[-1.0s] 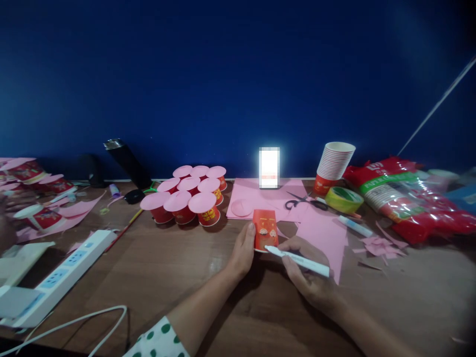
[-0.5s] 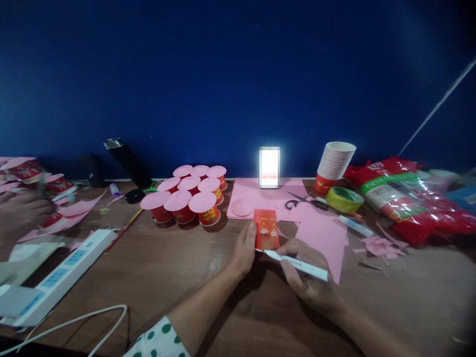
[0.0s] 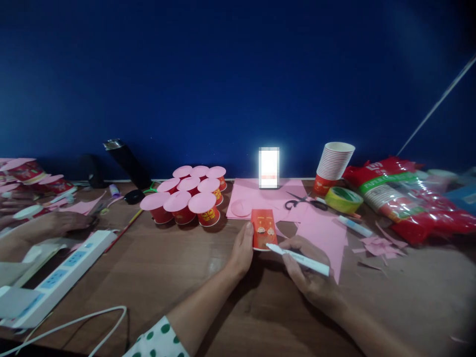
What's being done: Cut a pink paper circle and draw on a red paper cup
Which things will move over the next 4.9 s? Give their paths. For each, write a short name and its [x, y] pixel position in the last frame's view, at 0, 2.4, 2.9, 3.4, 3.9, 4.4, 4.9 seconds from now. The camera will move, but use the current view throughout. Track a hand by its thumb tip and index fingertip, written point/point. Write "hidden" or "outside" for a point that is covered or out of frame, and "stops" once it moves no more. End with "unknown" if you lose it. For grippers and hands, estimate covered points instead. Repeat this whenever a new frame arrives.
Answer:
white marker pen: [299, 259] [299, 258] [298, 257] [299, 258] [304, 254] [301, 254] [297, 269]
right hand: [286, 254]/[281, 251] [286, 253]/[281, 249] [286, 253]/[280, 250] [287, 253]/[281, 251] [290, 248]/[286, 241] [288, 247]/[283, 236] [285, 260]/[278, 255]

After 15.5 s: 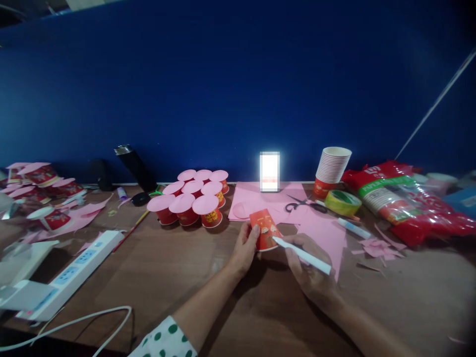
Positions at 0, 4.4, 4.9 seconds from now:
white marker pen: [303, 255] [291, 240] [292, 240]
right hand: [289, 249]/[284, 243] [286, 235]/[279, 228] [286, 235]/[279, 227]

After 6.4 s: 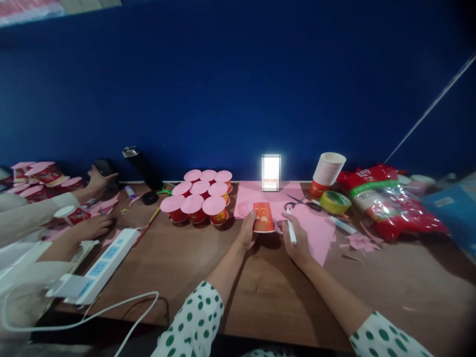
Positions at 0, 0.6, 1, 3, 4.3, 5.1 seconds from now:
right hand: [285, 222]/[282, 214] [288, 221]/[283, 212] [289, 223]/[288, 213] [283, 232]/[279, 230] [284, 232]/[278, 230] [290, 229]/[285, 223]

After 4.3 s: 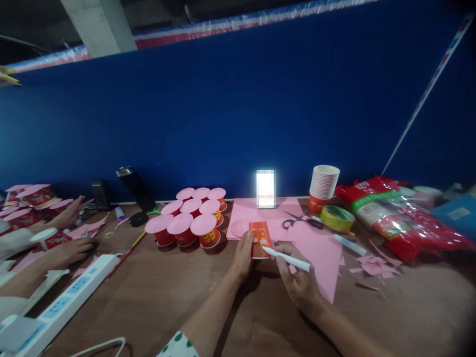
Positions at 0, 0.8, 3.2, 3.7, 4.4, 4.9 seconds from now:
right hand: [280, 255]/[274, 252] [287, 251]/[282, 243] stops

